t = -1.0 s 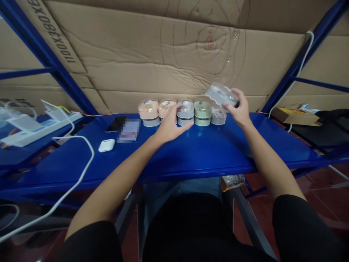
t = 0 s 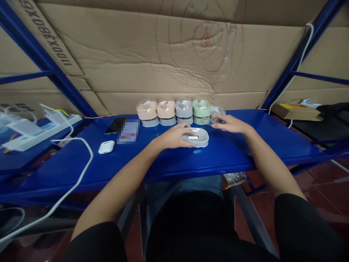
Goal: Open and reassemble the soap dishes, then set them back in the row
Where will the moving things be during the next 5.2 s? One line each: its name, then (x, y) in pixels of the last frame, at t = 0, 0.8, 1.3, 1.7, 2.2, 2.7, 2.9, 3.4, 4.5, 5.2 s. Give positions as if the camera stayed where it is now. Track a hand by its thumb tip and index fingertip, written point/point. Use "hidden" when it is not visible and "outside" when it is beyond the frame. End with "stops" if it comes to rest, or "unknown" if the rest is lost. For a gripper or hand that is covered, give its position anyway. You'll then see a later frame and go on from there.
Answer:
clear soap dish lid: (217, 119) (216, 131) hidden hidden hidden (214, 129) (215, 129) (216, 129) (205, 120) (206, 120)
grey slotted soap dish tray: (195, 135) (165, 131) (162, 133) (162, 133) (162, 133) (164, 131) (172, 122) (197, 138) stops
left hand: (195, 146)/(197, 134) (166, 140)/(161, 135) (226, 142)/(213, 132) (225, 144)/(212, 132) (216, 135)/(205, 126) (167, 141)/(166, 123) (175, 133)/(171, 116) (196, 150)/(198, 131) (197, 153)/(195, 135) (199, 149)/(196, 130)
right hand: (209, 127)/(209, 122) (210, 123)/(211, 123) (208, 115)/(202, 107) (207, 123)/(202, 112) (214, 108)/(208, 108) (213, 140)/(208, 125) (214, 138)/(209, 125) (213, 136)/(211, 125) (202, 133)/(201, 112) (202, 132)/(201, 112)

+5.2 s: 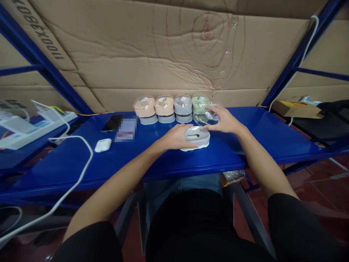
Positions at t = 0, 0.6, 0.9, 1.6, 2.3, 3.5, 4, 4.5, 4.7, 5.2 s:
clear soap dish lid: (205, 118) (204, 117) (201, 121) (195, 132) (246, 113) (231, 108) stops
grey slotted soap dish tray: (196, 135) (196, 137) (198, 138) (195, 135) (246, 116) (231, 111) stops
clear soap dish lid: (217, 109) (217, 109) (217, 109) (217, 109) (217, 109) (226, 126) (202, 129) (221, 122) (220, 126) (220, 126)
grey slotted soap dish tray: (217, 112) (217, 112) (217, 112) (217, 112) (217, 112) (226, 130) (197, 139) (198, 134) (182, 123) (181, 122)
white soap dish base: hidden hidden hidden hidden hidden (227, 140) (198, 152) (198, 145) stops
left hand: (198, 147)/(195, 128) (195, 150)/(195, 129) (197, 152)/(194, 121) (196, 147)/(188, 118) (195, 144)/(191, 123) (196, 144)/(192, 124) (196, 152)/(198, 121) (195, 138)/(195, 138) (181, 125)/(178, 128) (180, 132)/(176, 128)
right hand: (201, 129)/(200, 109) (201, 129)/(200, 108) (200, 133)/(197, 112) (193, 142)/(188, 123) (249, 109)/(252, 111) (217, 130)/(226, 120) (202, 144)/(195, 123) (217, 131)/(218, 118) (216, 135)/(215, 121) (216, 134)/(218, 118)

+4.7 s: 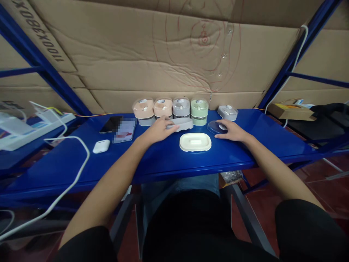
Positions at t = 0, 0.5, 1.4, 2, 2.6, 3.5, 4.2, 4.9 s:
clear soap dish lid: (218, 127) (218, 128) (195, 134) (219, 129) (215, 115) hidden (213, 111) (213, 111)
grey slotted soap dish tray: (181, 124) (179, 124) (193, 139) (218, 132) (213, 118) (212, 114) stops
clear soap dish lid: (199, 105) (199, 105) (199, 105) (199, 105) (199, 105) (198, 104) (190, 125) (215, 119)
green slotted soap dish tray: (199, 108) (199, 108) (199, 108) (199, 108) (199, 108) (197, 108) (190, 130) (192, 137)
left hand: (180, 127)/(176, 129) (179, 133)/(175, 129) (192, 154)/(189, 119) (193, 149)/(189, 125) (192, 148)/(190, 128) (192, 148)/(189, 129) (184, 136)/(182, 114) (192, 147)/(192, 137)
right hand: (214, 137)/(213, 123) (214, 136)/(216, 120) (195, 148)/(188, 127) (216, 137)/(220, 121) (207, 125)/(217, 113) (188, 116)/(197, 101) (200, 140)/(189, 122) (209, 126)/(208, 120)

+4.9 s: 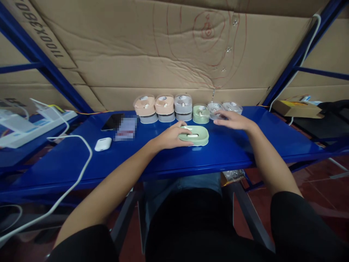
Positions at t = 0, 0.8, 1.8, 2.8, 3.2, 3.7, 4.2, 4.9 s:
clear soap dish lid: (218, 116) (216, 127) (219, 117) (198, 133) (217, 97) (232, 96) (231, 100) (234, 100)
green slotted soap dish tray: (194, 135) (172, 126) (198, 138) (198, 136) (216, 101) (232, 99) (230, 102) (234, 103)
clear soap dish lid: (201, 111) (201, 111) (201, 111) (201, 111) (201, 111) (201, 111) (201, 111) (207, 127)
green slotted soap dish tray: (201, 115) (201, 115) (201, 115) (201, 115) (201, 115) (201, 115) (201, 115) (207, 132)
left hand: (194, 145)/(194, 135) (172, 135)/(167, 129) (193, 151)/(200, 139) (197, 148)/(192, 121) (189, 128)/(182, 108) (188, 130)/(184, 114) (188, 132)/(185, 116) (191, 134)/(187, 116)
right hand: (212, 123)/(210, 117) (216, 138)/(211, 120) (211, 128)/(211, 112) (200, 148)/(192, 125) (212, 113)/(220, 90) (225, 101)/(239, 95) (226, 99)/(240, 89) (193, 129)/(201, 116)

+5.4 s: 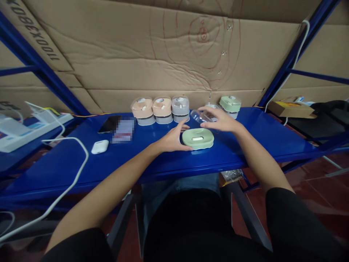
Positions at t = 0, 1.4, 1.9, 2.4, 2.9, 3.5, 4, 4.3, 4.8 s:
clear soap dish lid: (203, 116) (215, 114) (195, 129) (193, 133) (191, 128) (214, 102) stops
green slotted soap dish tray: (197, 138) (198, 134) (195, 136) (193, 136) (191, 132) (213, 105) stops
clear soap dish lid: (181, 103) (181, 103) (181, 103) (181, 103) (181, 103) (181, 103) (179, 103) (180, 104) (189, 125)
grey slotted soap dish tray: (181, 107) (181, 107) (181, 107) (181, 107) (181, 107) (181, 107) (179, 108) (179, 109) (190, 128)
left hand: (193, 151)/(193, 121) (194, 146)/(194, 138) (195, 149)/(188, 120) (192, 150)/(188, 122) (188, 140)/(186, 119) (183, 125)/(178, 114) (178, 121)/(174, 114) (174, 118)/(171, 112) (184, 134)/(183, 118)
right hand: (199, 128)/(195, 113) (208, 122)/(210, 108) (196, 144)/(186, 124) (191, 144)/(182, 127) (195, 141)/(186, 120) (207, 105)/(219, 99) (182, 120)/(180, 98) (182, 115)/(178, 102) (197, 134)/(194, 117)

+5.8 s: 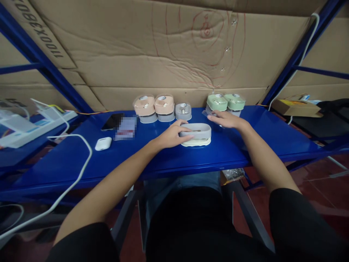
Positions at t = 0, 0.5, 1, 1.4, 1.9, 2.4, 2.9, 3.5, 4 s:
clear soap dish lid: (213, 116) (211, 125) (213, 114) (199, 122) (194, 129) (193, 129) (194, 129) (201, 125) (199, 109)
grey slotted soap dish tray: (196, 132) (177, 125) (198, 135) (197, 134) (194, 133) (193, 133) (194, 133) (201, 128) (199, 112)
left hand: (193, 137)/(193, 134) (177, 136)/(172, 131) (195, 147)/(197, 130) (194, 148)/(190, 119) (193, 146)/(190, 121) (193, 144)/(191, 122) (193, 143)/(190, 125) (184, 131)/(183, 126) (185, 133)/(185, 130)
right hand: (206, 117)/(208, 118) (209, 134)/(207, 120) (208, 122)/(211, 109) (199, 135)/(193, 116) (193, 141)/(186, 122) (193, 141)/(188, 121) (195, 141)/(189, 122) (202, 139)/(200, 118) (209, 117)/(207, 113)

